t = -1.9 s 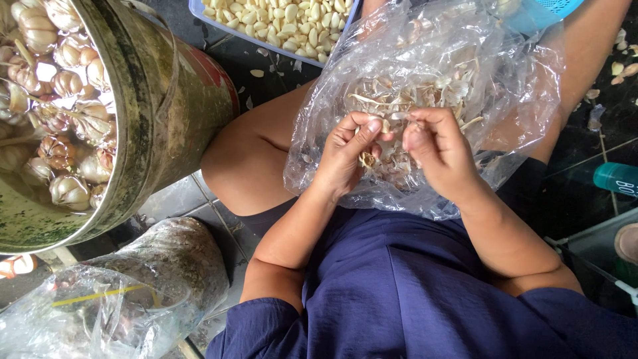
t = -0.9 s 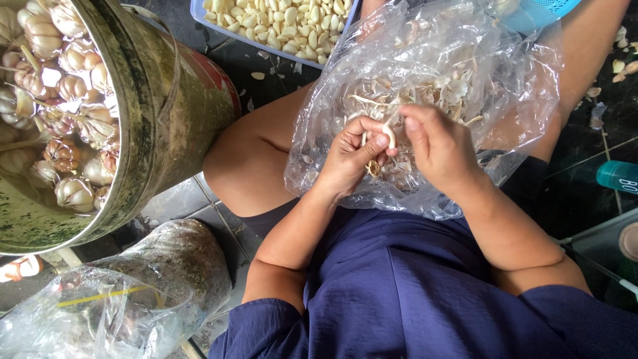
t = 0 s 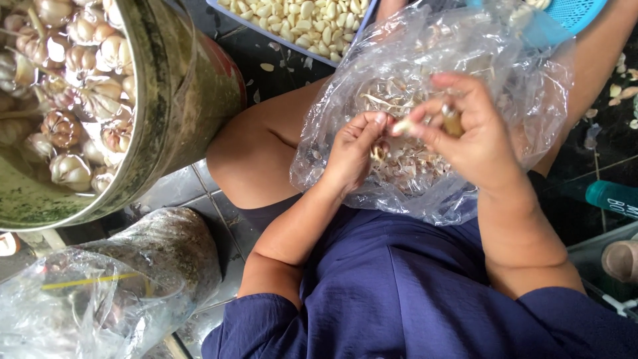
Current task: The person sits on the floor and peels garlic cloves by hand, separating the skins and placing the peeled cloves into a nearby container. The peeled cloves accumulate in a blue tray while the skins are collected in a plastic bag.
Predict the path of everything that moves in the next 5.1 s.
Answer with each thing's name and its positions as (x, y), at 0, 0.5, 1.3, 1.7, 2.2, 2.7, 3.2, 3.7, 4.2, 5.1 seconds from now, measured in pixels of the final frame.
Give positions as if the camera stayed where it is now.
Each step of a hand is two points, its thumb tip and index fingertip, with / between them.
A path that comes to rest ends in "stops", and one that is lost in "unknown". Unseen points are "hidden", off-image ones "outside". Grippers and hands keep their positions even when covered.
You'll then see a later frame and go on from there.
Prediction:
small wooden-handled knife: (452, 120) (439, 124) (423, 128) (424, 141) (427, 136) (427, 141) (449, 140) (460, 142) hidden hidden
partial garlic bulb with stem: (378, 153) (368, 140) (387, 129) (393, 125) (402, 121) (401, 135) (397, 130) (376, 126) (383, 134) (380, 137)
garlic clove: hidden hidden hidden hidden hidden hidden (418, 134) (431, 123) (407, 132) (409, 134)
left hand: (380, 121)/(390, 125) (320, 114)/(369, 93) (389, 133)/(381, 98) (386, 133)/(381, 118) (393, 123)/(395, 112) (411, 144)/(404, 125) (398, 138)/(391, 134) (393, 135)/(391, 123) (402, 134)/(409, 125) (401, 136)/(401, 135)
right hand: (415, 131)/(428, 84) (397, 97)/(402, 99) (404, 127)/(401, 133) (408, 120)/(412, 125) (397, 140)/(404, 127) (402, 155)/(412, 136) (418, 146)/(420, 125) (439, 126)/(433, 124) (442, 145)/(428, 127) (431, 140)/(417, 125)

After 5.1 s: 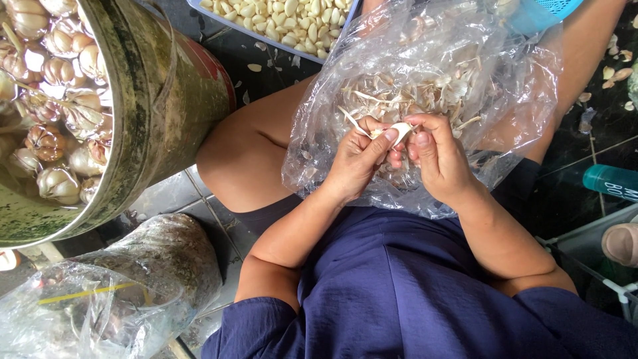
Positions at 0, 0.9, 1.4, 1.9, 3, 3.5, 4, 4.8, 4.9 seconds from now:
garlic clove: (400, 131) (403, 137) (400, 132) (392, 125) (394, 129) (394, 127) (389, 126) stops
left hand: (392, 133)/(392, 131) (397, 135)/(405, 122) (399, 143)/(403, 118) (388, 135)/(390, 108) (397, 140)/(396, 111) (394, 138)/(388, 111) (392, 135)/(383, 108) (383, 133)/(380, 97) (382, 134)/(378, 99)
right hand: (422, 135)/(408, 120) (426, 127)/(415, 130) (428, 117)/(417, 120) (419, 131)/(423, 123) (431, 111)/(422, 103) (412, 135)/(405, 126) (409, 129)/(400, 124) (433, 136)/(448, 74) (442, 121)/(457, 100)

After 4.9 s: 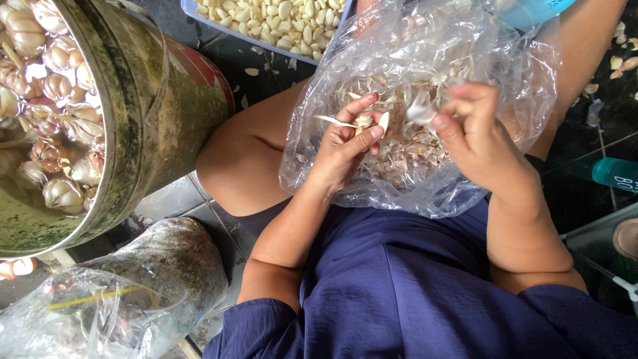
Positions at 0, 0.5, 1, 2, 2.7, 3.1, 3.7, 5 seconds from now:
small wooden-handled knife: hidden (454, 128) (418, 78) hidden hidden hidden (429, 145) hidden
partial garlic bulb with stem: (362, 123) (362, 126) (361, 116) (389, 106) (393, 116) (390, 115) (407, 117) hidden
garlic clove: (384, 122) (390, 125) (347, 48) hidden hidden hidden hidden hidden
garlic clove: hidden hidden (360, 131) (372, 115) (380, 126) (381, 131) (391, 134) (383, 127)
left hand: (379, 133)/(374, 98) (383, 135)/(374, 96) (367, 134)/(365, 92) (370, 119)/(375, 118) (386, 137)/(379, 128) (388, 142)/(378, 133) (385, 142)/(396, 118) (379, 135)/(382, 107)
right hand: (439, 118)/(453, 97) (423, 137)/(448, 73) (377, 84)/(410, 0) (396, 116)/(389, 93) (397, 122)/(392, 114) (396, 122)/(394, 117) (418, 115)/(409, 126) (421, 117)/(418, 102)

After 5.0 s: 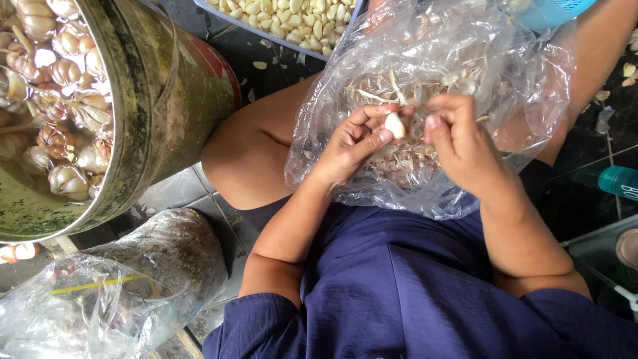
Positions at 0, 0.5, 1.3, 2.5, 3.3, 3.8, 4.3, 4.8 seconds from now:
clear plastic bag of garlic skins: (430, 103) (430, 103) (430, 103) (430, 103) (430, 103) (430, 103) (383, 107) (399, 94)
small wooden-handled knife: hidden hidden hidden (447, 123) hidden hidden outside outside
garlic clove: (395, 126) (396, 120) (400, 128) (403, 137) (354, 92) hidden hidden hidden
left hand: (391, 133)/(395, 105) (390, 128)/(392, 101) (396, 136)/(401, 111) (398, 137)/(400, 102) (354, 104)/(352, 77) (348, 59)/(326, 6) (346, 150)/(352, 140) (341, 138)/(333, 149)
right hand: (433, 117)/(431, 101) (419, 134)/(410, 122) (445, 110)/(430, 100) (426, 118)/(423, 122) (421, 141)/(433, 132) (387, 151)/(375, 131) outside outside/(462, 7)

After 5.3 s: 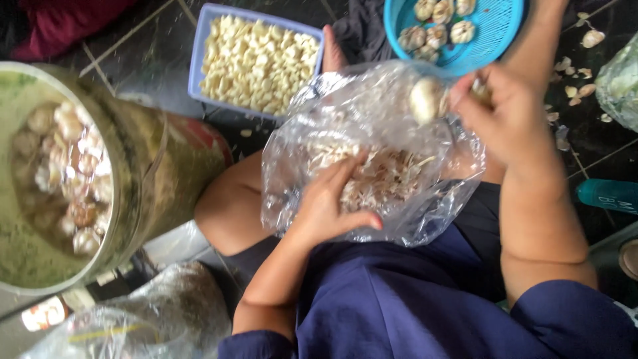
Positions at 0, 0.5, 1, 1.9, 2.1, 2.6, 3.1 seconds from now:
small wooden-handled knife: (480, 92) (420, 192) (405, 188) (420, 185) (420, 182) (430, 193) (414, 199)
whole garlic bulb: (427, 101) (378, 178) (374, 184) (354, 186) (367, 190) (354, 192) (359, 199)
yellowish garlic clove: hidden hidden hidden (392, 184) (394, 181) (407, 186) (385, 192)
left hand: (380, 229)/(364, 149) (369, 173)/(383, 155) (390, 183)/(386, 171) (355, 177)/(365, 170) (393, 196)/(387, 176) (379, 190)/(373, 174) (383, 200)/(384, 181)
right hand: (455, 93)/(458, 97) (390, 191)/(400, 170) (384, 198)/(392, 175) (406, 190)/(396, 175) (407, 190)/(401, 171) (402, 189)/(409, 178) (394, 204)/(389, 175)

